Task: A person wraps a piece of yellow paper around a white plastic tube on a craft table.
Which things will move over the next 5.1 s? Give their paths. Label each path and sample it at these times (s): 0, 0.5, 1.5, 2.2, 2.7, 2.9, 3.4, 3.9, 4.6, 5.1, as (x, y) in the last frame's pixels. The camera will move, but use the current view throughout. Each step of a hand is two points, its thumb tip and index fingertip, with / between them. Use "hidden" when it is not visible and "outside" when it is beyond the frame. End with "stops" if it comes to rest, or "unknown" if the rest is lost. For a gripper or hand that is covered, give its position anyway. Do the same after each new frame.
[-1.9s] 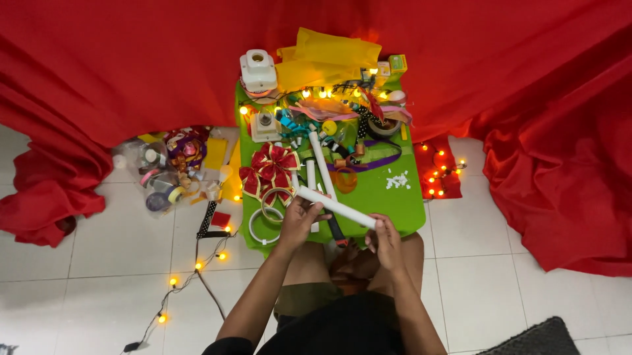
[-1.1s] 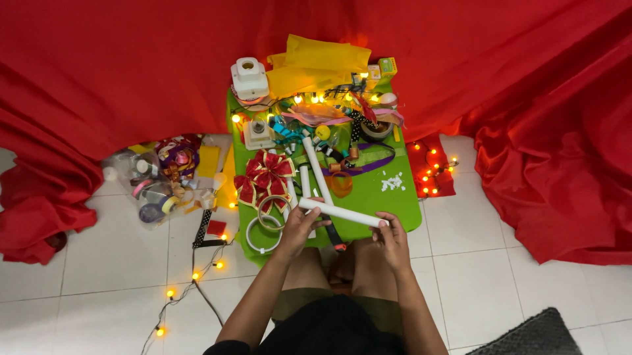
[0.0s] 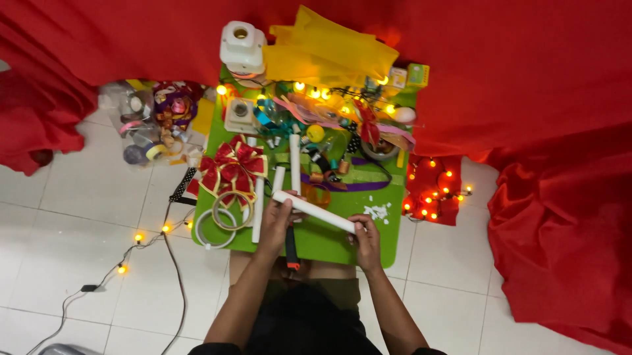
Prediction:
white plastic tube: (316, 212) (335, 229) (323, 229) (324, 230) (339, 234) (337, 235) stops
black and red utility knife: (290, 242) (290, 242) (290, 242) (290, 242) (290, 242) (290, 242) (287, 234) (288, 231) (287, 255) (234, 246)
left hand: (288, 201)/(295, 194) (316, 214)/(321, 206) (241, 227)/(245, 222) (276, 244)/(280, 240) (294, 260)/(302, 252) (287, 252)/(293, 243) (306, 275)/(313, 258) (300, 259)/(311, 251) (297, 297)/(307, 288) (264, 281)/(266, 272)
right hand: (359, 223)/(351, 219) (347, 247)/(346, 234) (337, 243)/(340, 232) (340, 241)/(342, 231) (356, 246)/(357, 234) (355, 247)/(355, 234) (342, 245)/(343, 228) (330, 240)/(332, 226) (324, 226)/(325, 218) (294, 200)/(297, 200)

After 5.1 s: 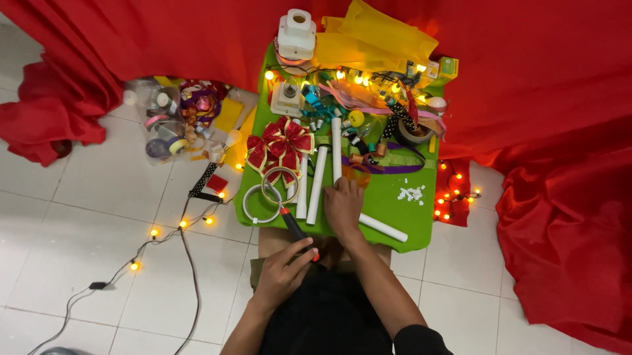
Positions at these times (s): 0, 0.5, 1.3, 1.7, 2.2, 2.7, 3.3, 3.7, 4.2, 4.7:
white plastic tube: (372, 223) (372, 223) (372, 223) (372, 223) (372, 223) (372, 223) (372, 223) (372, 223) (365, 221) (358, 228)
black and red utility knife: (289, 221) (301, 218) (331, 225) (332, 225) (365, 224) (395, 215) (388, 211) stops
left hand: (310, 262)/(314, 250) (317, 261)/(321, 251) (339, 267)/(344, 258) (338, 268)/(345, 258) (351, 274)/(367, 266) (261, 222)/(261, 213) (252, 220)/(252, 217) (259, 220)/(260, 217) (307, 239)/(307, 235) (352, 234)/(350, 225)
right hand: (328, 192)/(329, 192) (362, 191)/(363, 189) (434, 195)/(431, 195) (429, 203)/(429, 196) (369, 235)/(353, 230) (395, 223)/(386, 216) (394, 224)/(396, 211) (391, 226)/(393, 210) (377, 238)/(377, 223) (367, 237)/(363, 225)

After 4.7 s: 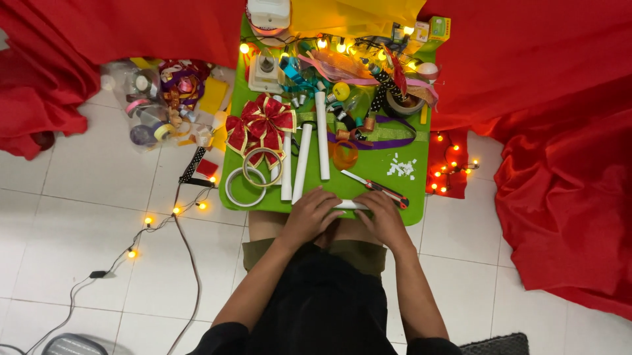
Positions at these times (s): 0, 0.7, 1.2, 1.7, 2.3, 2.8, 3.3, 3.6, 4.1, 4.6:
cut piece of yellow paper: (370, 11) (370, 11) (370, 11) (370, 11) (370, 11) outside outside (313, 30) (175, 210) (172, 238)
left hand: (342, 211)/(339, 202) (342, 205)/(340, 203) (343, 205)/(340, 204) (343, 206)/(342, 202) (331, 108)/(333, 97) (315, 22)/(333, 22) outside (285, 37)/outside (170, 205)/(153, 187) (175, 237)/(160, 225)
right hand: (358, 213)/(353, 201) (352, 209)/(346, 202) (350, 210)/(343, 204) (355, 205)/(352, 200) (386, 212)/(386, 205) (420, 223)/(417, 218) (412, 224)/(410, 219) (398, 218)/(396, 213) (312, 212)/(314, 207) (271, 200)/(274, 195)

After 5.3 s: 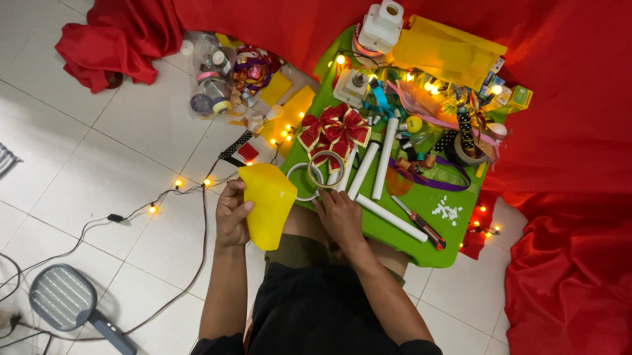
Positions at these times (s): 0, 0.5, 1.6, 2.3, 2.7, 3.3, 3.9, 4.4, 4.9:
cut piece of yellow paper: (267, 204) (268, 204) (338, 225) (395, 233) (377, 228) (386, 220) (419, 244) (423, 239) (413, 231)
left hand: (250, 204)/(241, 190) (250, 203)/(242, 189) (316, 233)/(311, 221) (359, 243)/(343, 219) (359, 224)/(358, 213) (366, 232)/(363, 219) (392, 286)/(394, 263) (392, 267)/(391, 260) (391, 271)/(395, 266)
right hand: (313, 199)/(322, 193) (319, 199)/(323, 191) (384, 229)/(352, 213) (408, 238)/(397, 231) (393, 254)/(387, 223) (399, 251)/(400, 235) (421, 256)/(426, 244) (424, 256)/(433, 255) (406, 276)/(412, 269)

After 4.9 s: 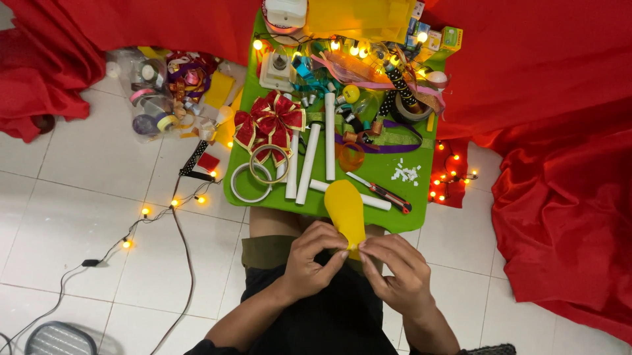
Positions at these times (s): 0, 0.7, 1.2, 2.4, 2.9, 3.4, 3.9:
cut piece of yellow paper: (346, 214) (345, 223) (353, 229) (330, 212) (324, 215) (330, 207) (321, 207)
left hand: (346, 255)/(348, 250) (348, 256)/(351, 250) (350, 245)/(359, 249) (351, 259)/(350, 255) (359, 264)/(358, 257) (357, 260)/(353, 255) (328, 253)/(325, 249)
right hand: (361, 256)/(363, 248) (362, 251)/(362, 245) (356, 251)/(361, 250) (364, 266)/(369, 261) (367, 260)/(369, 254) (369, 258)/(374, 253) (416, 188)/(414, 181)

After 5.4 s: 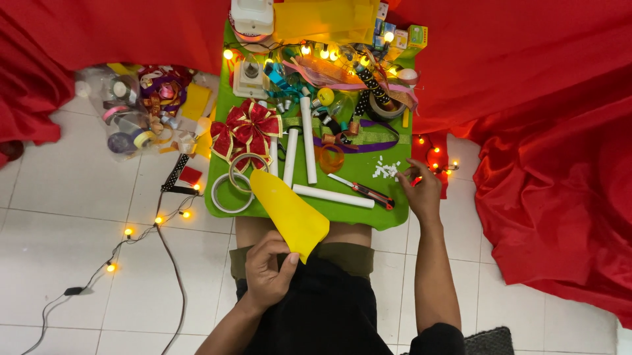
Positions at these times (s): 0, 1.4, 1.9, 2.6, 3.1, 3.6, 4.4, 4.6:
cut piece of yellow paper: (291, 215) (298, 216) (322, 210) (349, 220) (329, 237) (310, 232) (338, 249) (348, 267)
left hand: (299, 256)/(297, 252) (306, 256)/(303, 253) (325, 273)/(323, 269) (330, 281)/(330, 259) (326, 250)/(332, 231) (327, 251)/(329, 239) (294, 261)/(258, 223) (329, 272)/(331, 227)
right hand: (398, 177)/(408, 161) (400, 174)/(406, 167) (392, 208)/(351, 214) (363, 240)/(357, 219) (343, 250)/(341, 224) (338, 249)/(340, 237) (359, 258)/(350, 236) (358, 266)/(343, 242)

